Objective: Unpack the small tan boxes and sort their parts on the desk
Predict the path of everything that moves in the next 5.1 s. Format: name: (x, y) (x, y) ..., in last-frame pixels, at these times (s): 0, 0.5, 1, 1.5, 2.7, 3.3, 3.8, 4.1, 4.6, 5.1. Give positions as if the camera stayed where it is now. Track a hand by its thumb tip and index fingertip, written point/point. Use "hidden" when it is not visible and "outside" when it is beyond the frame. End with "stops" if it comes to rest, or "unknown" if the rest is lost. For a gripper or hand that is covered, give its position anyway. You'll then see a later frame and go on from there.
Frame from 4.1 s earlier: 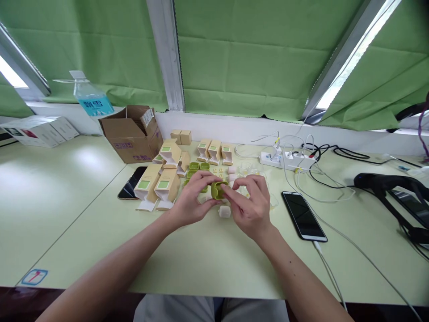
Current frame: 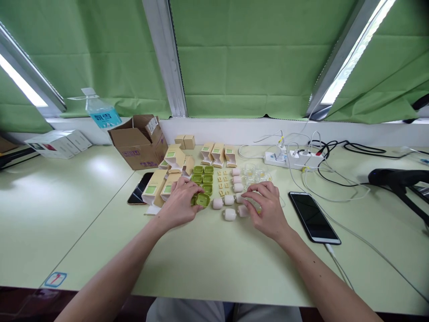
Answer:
small tan box: (190, 142) (190, 142) (190, 142) (190, 142) (191, 142) (193, 146) (214, 148) (225, 234) (223, 227) (222, 227)
left hand: (202, 206)/(205, 195) (203, 208)/(206, 198) (203, 209)/(205, 198) (179, 177)/(182, 178) (195, 147)/(189, 133) (198, 148)/(195, 138) (205, 153)/(217, 138) (211, 234)/(240, 217) (205, 234)/(225, 208) (223, 248)/(222, 207)
right hand: (246, 199)/(241, 198) (246, 201)/(241, 200) (247, 200)/(242, 200) (249, 198)/(245, 200) (255, 190)/(255, 195) (253, 191)/(254, 196) (256, 193)/(254, 194) (253, 196)/(250, 198) (252, 198)/(248, 200) (227, 231)/(219, 216)

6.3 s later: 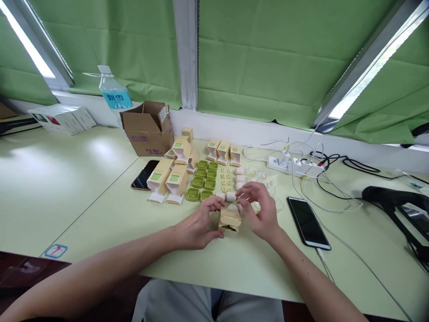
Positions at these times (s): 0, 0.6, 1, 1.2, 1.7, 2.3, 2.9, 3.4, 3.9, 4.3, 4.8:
small tan box: (230, 219) (231, 219) (229, 219) (232, 220) (231, 218) (231, 221) (227, 211) (229, 167) (266, 171) (261, 172) (262, 171)
green square lid: hidden hidden hidden (231, 225) (229, 224) (268, 228) stops
left hand: (222, 233)/(222, 210) (222, 232)/(232, 221) (221, 233)/(226, 218) (222, 234)/(221, 219) (222, 233)/(225, 215) (221, 234)/(225, 210) (222, 219)/(217, 192) (229, 173)/(216, 156) (247, 200)/(260, 177) (247, 189)/(243, 165) (257, 192)/(244, 168)
right hand: (240, 201)/(242, 190) (246, 198)/(244, 198) (239, 230)/(232, 228) (240, 221)/(239, 223) (236, 217)/(231, 224) (276, 223)/(271, 222) (266, 190)/(262, 189) (242, 185)/(245, 172) (264, 178)/(254, 177) (262, 180)/(253, 172) (259, 183)/(252, 169)

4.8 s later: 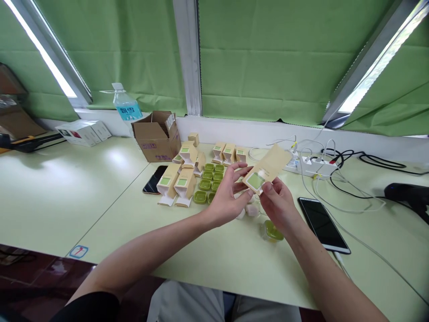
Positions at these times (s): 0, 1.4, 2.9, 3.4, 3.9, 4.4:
small tan box: (266, 170) (260, 170) (260, 174) (257, 178) (258, 183) (228, 178)
left hand: (262, 192)/(248, 168) (255, 202)/(245, 172) (249, 187)/(249, 167) (256, 195)/(249, 167) (253, 185)/(246, 187) unknown
right hand: (264, 182)/(257, 169) (265, 178)/(257, 174) (269, 175)/(252, 175) (264, 175)/(252, 174) (258, 181)/(254, 178) (265, 177)/(258, 175)

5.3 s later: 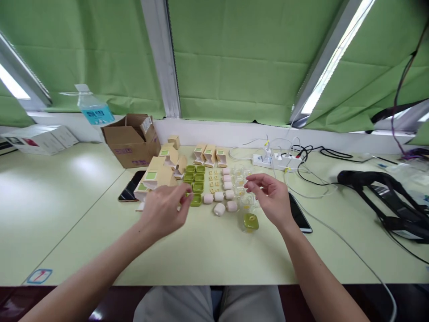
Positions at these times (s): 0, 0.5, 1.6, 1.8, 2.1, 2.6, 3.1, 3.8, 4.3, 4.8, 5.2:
green square lid: (251, 221) (248, 220) (237, 186) (228, 194) (209, 181) (210, 182) (211, 182) (212, 183) (213, 185) (206, 193) (211, 190)
pale pink cylinder: hidden hidden (231, 191) (221, 198) (202, 184) (202, 185) (203, 185) (205, 187) (206, 189) (212, 192) (217, 191)
clear plastic cup: (249, 228) (247, 227) (248, 221) (248, 221) (245, 222) (269, 179) (263, 179) (262, 178) (260, 176) (257, 174) (257, 174)
left hand: (189, 195)/(187, 195) (247, 235)/(248, 206) (225, 205)/(223, 179) (225, 202)/(224, 186) (209, 190)/(205, 175) (208, 189)/(204, 175) (208, 190)/(206, 176) (210, 191)/(207, 178) (211, 193)/(209, 180) (207, 195)/(211, 183) (210, 200)/(214, 183)
right hand: (248, 182)/(246, 181) (255, 218)/(249, 223) (238, 179)/(240, 185) (230, 186)/(231, 192) (256, 219)/(251, 215) (275, 176)/(268, 180) (268, 175)/(264, 175) (268, 180)/(263, 183) (245, 183)/(237, 182) (207, 200)/(215, 187) (211, 195)/(215, 186)

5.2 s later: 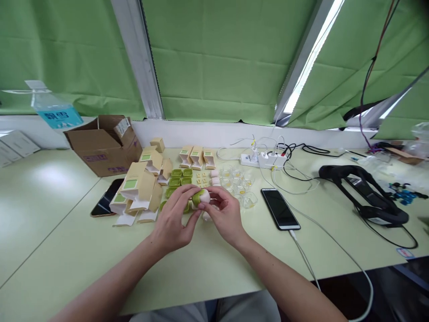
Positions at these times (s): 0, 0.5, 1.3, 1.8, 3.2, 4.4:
whitish cylinder: (209, 215) (209, 215) (209, 215) (209, 215) (209, 215) (196, 222)
green square lid: (198, 198) (194, 201) (192, 198) (197, 194) (187, 184) (190, 186)
pale pink cylinder: (204, 197) (202, 203) (199, 202) (216, 188) (209, 216) hidden
left hand: (198, 207)/(201, 189) (194, 202)/(199, 192) (191, 199)/(198, 194) (198, 201)/(196, 185) (190, 193)/(185, 176) (192, 195)/(189, 178)
right hand: (198, 203)/(202, 192) (199, 208)/(196, 192) (201, 205)/(194, 193) (213, 192)/(214, 183) (218, 214)/(208, 215) (202, 214)/(200, 207)

